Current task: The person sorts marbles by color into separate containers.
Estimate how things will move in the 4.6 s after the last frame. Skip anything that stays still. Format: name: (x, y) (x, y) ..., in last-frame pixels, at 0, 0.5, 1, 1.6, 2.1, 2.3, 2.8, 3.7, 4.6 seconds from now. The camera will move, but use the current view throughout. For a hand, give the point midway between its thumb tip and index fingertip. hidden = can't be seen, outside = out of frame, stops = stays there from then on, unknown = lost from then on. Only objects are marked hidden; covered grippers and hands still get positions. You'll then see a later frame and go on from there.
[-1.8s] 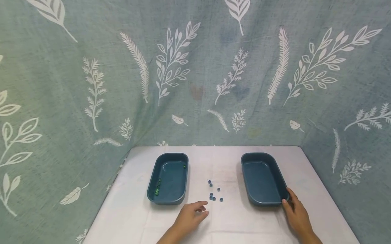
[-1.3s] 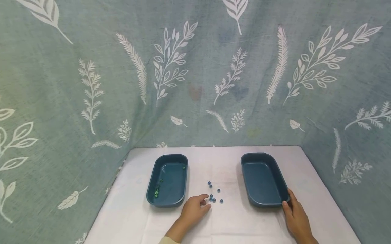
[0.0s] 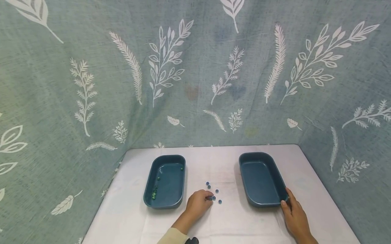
blue glass marble: (210, 199) (211, 195) (215, 190) (223, 183) (235, 175) (238, 173) hidden hidden (252, 179)
left hand: (205, 198) (205, 192) (209, 188) (217, 180) (228, 172) (232, 170) (244, 173) (239, 171) (232, 173)

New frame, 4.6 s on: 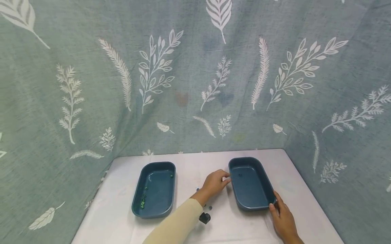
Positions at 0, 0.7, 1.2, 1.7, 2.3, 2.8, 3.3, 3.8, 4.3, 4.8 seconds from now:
blue glass marble: hidden hidden (201, 202) (201, 202) hidden hidden (201, 202) (203, 200) (206, 198) (209, 192)
left hand: (222, 178) (203, 194) (195, 195) (194, 202) (199, 203) (200, 203) (196, 203) (198, 200) (201, 197) (204, 193)

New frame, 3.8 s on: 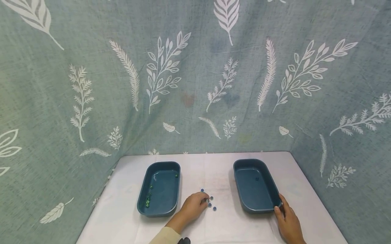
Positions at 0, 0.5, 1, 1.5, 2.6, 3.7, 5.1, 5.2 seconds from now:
blue glass marble: (207, 201) (211, 198) (214, 193) (218, 189) (229, 181) (238, 181) (248, 177) (248, 177)
left hand: (202, 200) (206, 197) (209, 193) (212, 189) (224, 181) (231, 181) (226, 186) (224, 188)

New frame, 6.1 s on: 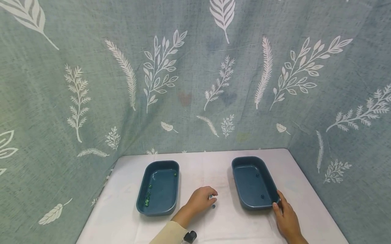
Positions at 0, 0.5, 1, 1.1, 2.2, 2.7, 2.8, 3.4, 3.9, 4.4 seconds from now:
blue glass marble: hidden hidden (209, 202) (209, 202) (208, 205) (212, 196) (213, 195) (218, 189) (225, 184) (230, 186)
left hand: (209, 196) (204, 200) (204, 203) (204, 202) (203, 205) (207, 197) (207, 196) (212, 190) (219, 185) (224, 184)

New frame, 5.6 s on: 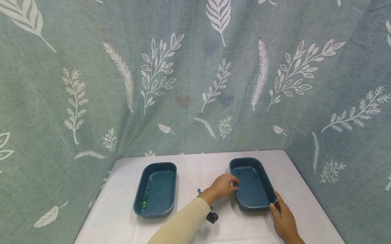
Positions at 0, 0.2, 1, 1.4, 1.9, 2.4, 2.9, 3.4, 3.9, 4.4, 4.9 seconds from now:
left hand: (231, 186) (231, 186) (220, 189) (208, 190) (205, 192) (202, 195) (195, 191) (196, 194) (195, 194) (197, 193) (201, 192)

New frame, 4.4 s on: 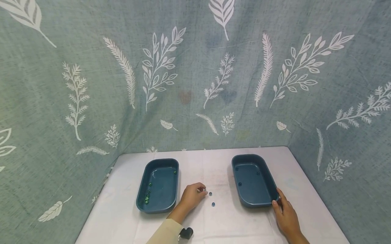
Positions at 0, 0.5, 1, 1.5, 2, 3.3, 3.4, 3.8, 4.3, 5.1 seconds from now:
blue glass marble: (205, 190) (208, 188) (212, 187) (218, 185) (221, 183) (234, 179) (235, 179) (237, 178) (238, 178) (250, 188)
left hand: (199, 190) (203, 188) (206, 187) (212, 185) (215, 183) (228, 179) (228, 179) stops

